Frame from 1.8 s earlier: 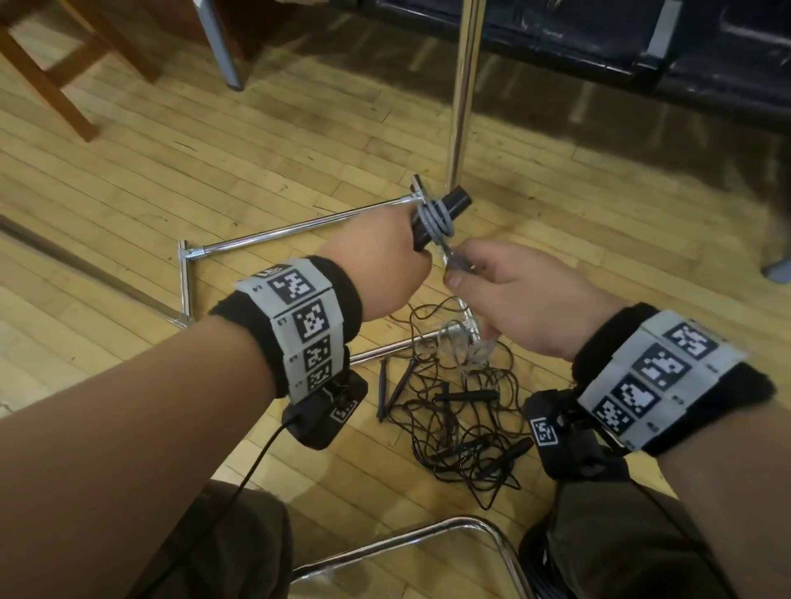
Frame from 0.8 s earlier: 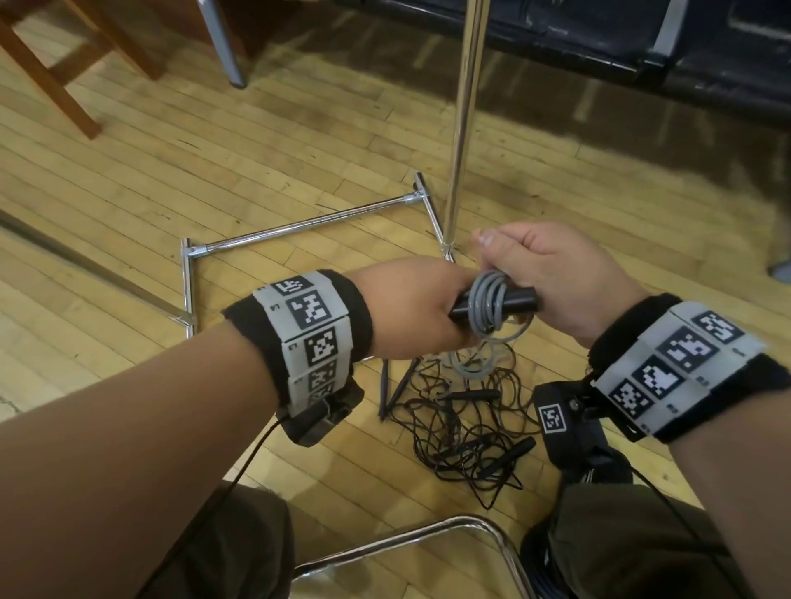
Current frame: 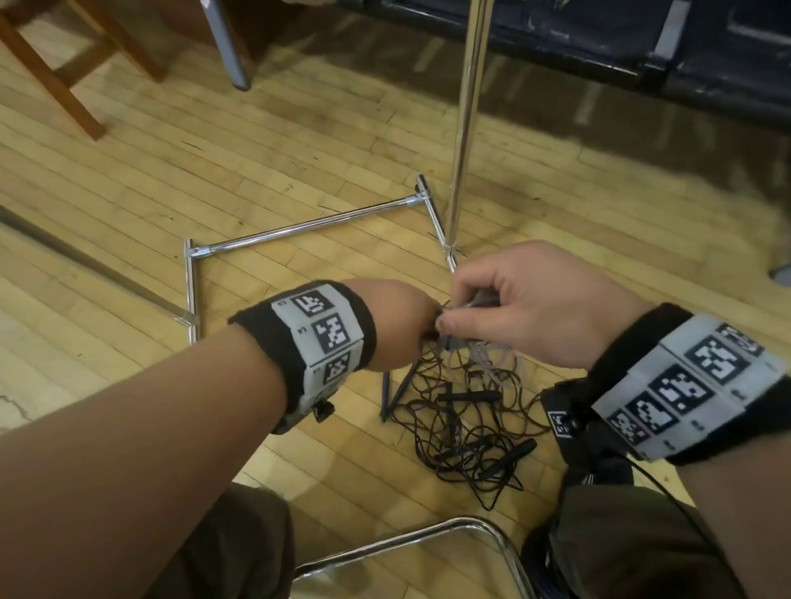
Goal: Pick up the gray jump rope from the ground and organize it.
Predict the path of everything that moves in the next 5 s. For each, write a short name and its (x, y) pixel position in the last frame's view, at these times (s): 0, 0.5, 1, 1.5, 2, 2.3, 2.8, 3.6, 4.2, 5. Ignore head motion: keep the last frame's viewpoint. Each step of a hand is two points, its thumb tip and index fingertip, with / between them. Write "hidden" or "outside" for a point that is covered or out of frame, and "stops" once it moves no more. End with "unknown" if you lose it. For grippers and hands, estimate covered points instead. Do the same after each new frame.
gray jump rope with black handles: (455, 331) (465, 225) (452, 325) (461, 216) (435, 339) (449, 351) (463, 249) (421, 214) (455, 303) (395, 288)
left hand: (422, 331)/(422, 331) (469, 262)/(461, 262) (430, 320)/(426, 323) (455, 269)/(437, 266) (414, 344)/(406, 346) (416, 368)/(423, 355) (456, 302)/(430, 234) (431, 264)/(433, 244) (448, 338)/(454, 318) (370, 297)/(374, 281)
right hand: (435, 321)/(465, 330) (479, 235)/(464, 277) (435, 297)/(453, 312) (476, 252)/(470, 293) (418, 345)/(443, 353) (417, 369)/(440, 335) (466, 233)/(469, 272) (458, 269)/(445, 281) (474, 318)/(468, 319) (488, 316)/(487, 318)

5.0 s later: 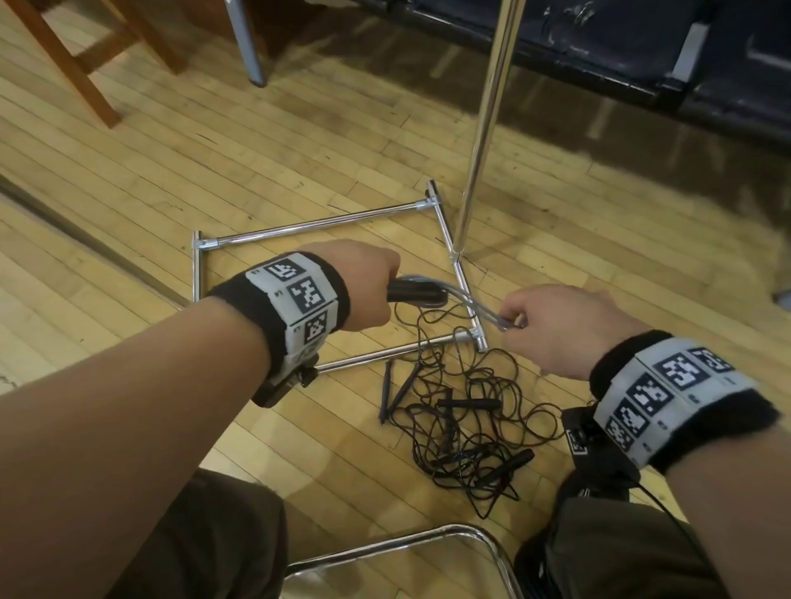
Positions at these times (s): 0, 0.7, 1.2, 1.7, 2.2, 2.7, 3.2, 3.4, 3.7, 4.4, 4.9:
gray jump rope with black handles: (408, 291) (438, 320) (453, 351) (454, 346) (446, 358) (427, 255) (446, 283) (438, 314) (432, 318) (429, 291) (379, 196)
left hand: (382, 299)/(387, 283) (409, 320)/(428, 300) (428, 354)/(450, 334) (417, 351)/(440, 335) (414, 353)/(427, 342) (415, 269)/(402, 260) (431, 306)/(438, 292) (418, 333)/(430, 317) (410, 328)/(420, 318) (412, 297)/(416, 286) (418, 198)/(396, 203)
right hand: (499, 324)/(497, 327) (454, 351)/(436, 283) (456, 382)/(461, 363) (488, 374)/(461, 345) (466, 347)/(462, 355) (452, 324)/(459, 311) (478, 311)/(475, 330) (484, 327)/(481, 342) (488, 336)/(486, 351) (438, 322)/(431, 326) (448, 331)/(457, 360)

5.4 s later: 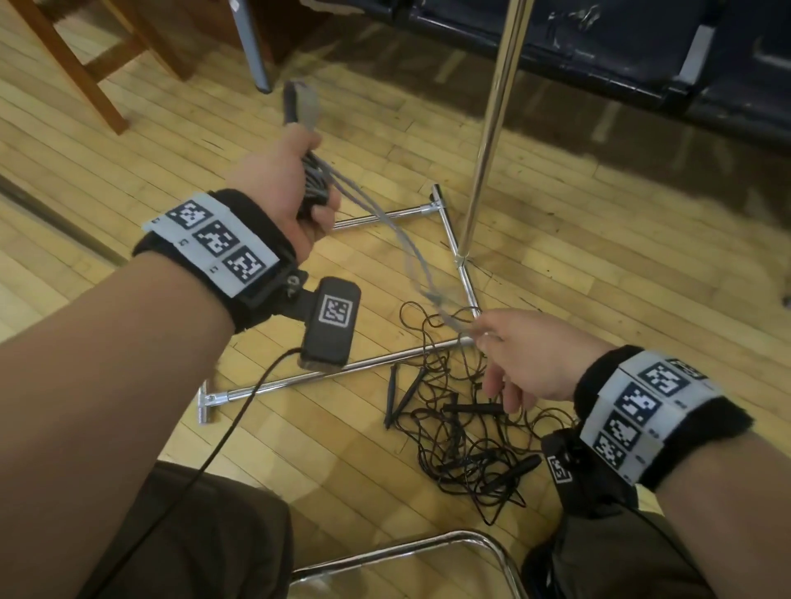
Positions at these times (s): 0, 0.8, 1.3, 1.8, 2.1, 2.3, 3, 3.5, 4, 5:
gray jump rope with black handles: (310, 167) (393, 208) (396, 208) (344, 171) (307, 164) (345, 190) (424, 240) (466, 258) (480, 384) (457, 271)
left hand: (319, 146)/(311, 166) (416, 191)/(403, 211) (421, 191)/(410, 213) (351, 144)/(348, 169) (315, 140)/(310, 160) (355, 165)/(349, 183) (443, 228)/(432, 243) (492, 246)/(485, 267) (476, 405)/(471, 390) (486, 256)/(475, 269)
right hand: (477, 339)/(464, 339) (456, 304)/(445, 311) (455, 273)/(436, 290) (470, 341)/(477, 373) (534, 364)/(533, 380) (541, 363)/(545, 375) (523, 258)/(527, 214) (470, 304)/(466, 320) (502, 341)/(519, 353) (488, 305)/(482, 332)

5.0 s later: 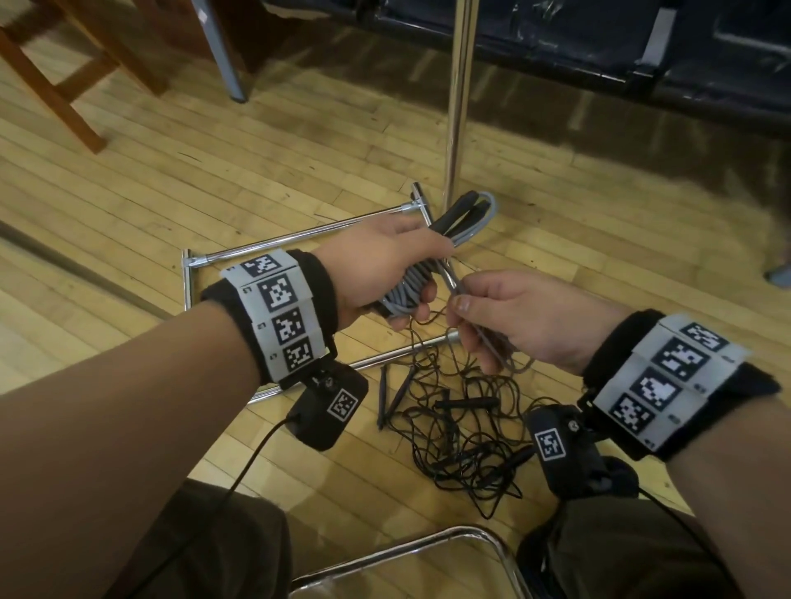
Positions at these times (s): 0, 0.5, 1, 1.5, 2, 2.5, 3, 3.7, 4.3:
gray jump rope with black handles: (423, 266) (446, 349) (431, 267) (437, 295) (444, 332) (413, 264) (405, 295) (425, 323) (422, 307)
left hand: (450, 249)/(440, 263) (457, 377)/(450, 362) (431, 285)/(428, 284) (467, 275)/(462, 298) (459, 349)/(460, 347) (444, 248)/(447, 242) (449, 279)/(459, 284) (449, 316)/(452, 315) (460, 286)/(470, 287)
right hand: (456, 298)/(452, 325) (476, 339)/(471, 337) (455, 282)/(456, 294) (451, 311)/(450, 330) (480, 331)/(481, 337) (471, 278)/(495, 320) (465, 302)/(482, 326) (488, 273)/(471, 269) (473, 255)/(476, 253)

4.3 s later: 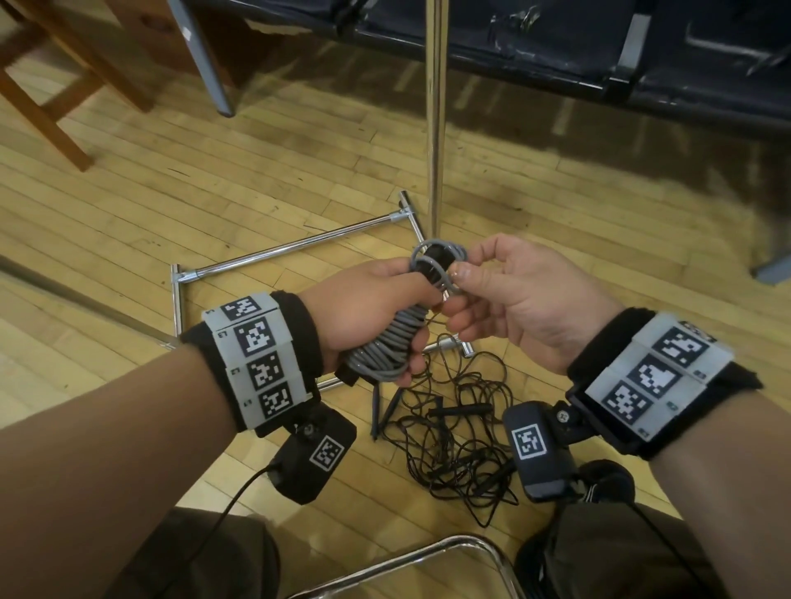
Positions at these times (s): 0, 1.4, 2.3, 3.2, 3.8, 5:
gray jump rope with black handles: (402, 321) (420, 311) (426, 309) (413, 307) (433, 286) (524, 277)
left hand: (438, 299)/(448, 300) (464, 250)/(455, 298) (466, 249)/(458, 291) (477, 295)/(455, 303) (466, 285)/(459, 266) (732, 153)/(648, 140)
right hand: (450, 268)/(455, 265) (470, 257)/(460, 232) (480, 247)/(471, 222) (508, 248)/(492, 222) (511, 212)/(485, 205) (689, 65)/(639, 107)

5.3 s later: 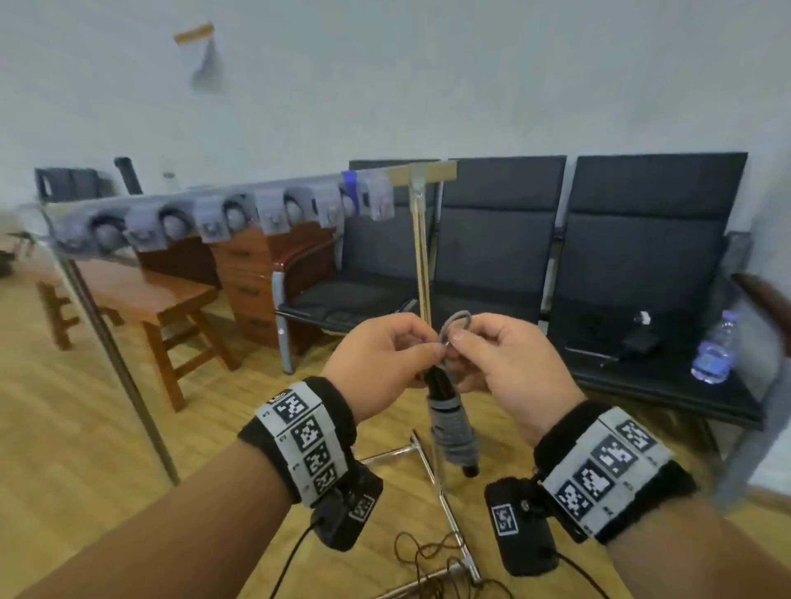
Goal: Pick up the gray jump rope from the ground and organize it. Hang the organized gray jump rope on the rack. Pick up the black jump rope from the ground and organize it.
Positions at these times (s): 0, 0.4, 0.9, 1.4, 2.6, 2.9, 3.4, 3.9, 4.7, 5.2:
gray jump rope with black handles: (450, 414) (416, 341) (418, 297) (427, 287) (378, 295) hidden hidden hidden hidden hidden
black jump rope: (439, 574) (439, 574) (439, 574) (439, 574) (439, 574) (439, 574) (468, 585) (462, 568) (469, 576) (457, 549)
left hand: (442, 349)/(443, 354) (381, 258)/(378, 260) (362, 232)/(362, 233) (379, 230)/(380, 230) (433, 526)/(432, 526) (426, 581)/(423, 588) outside outside outside outside
right hand: (454, 331)/(440, 338) (389, 243)/(389, 271) (380, 219)/(382, 242) (393, 213)/(384, 231) (482, 491)/(487, 497) (481, 542)/(484, 551) outside outside/(461, 596) (487, 595)/outside outside/(458, 589)

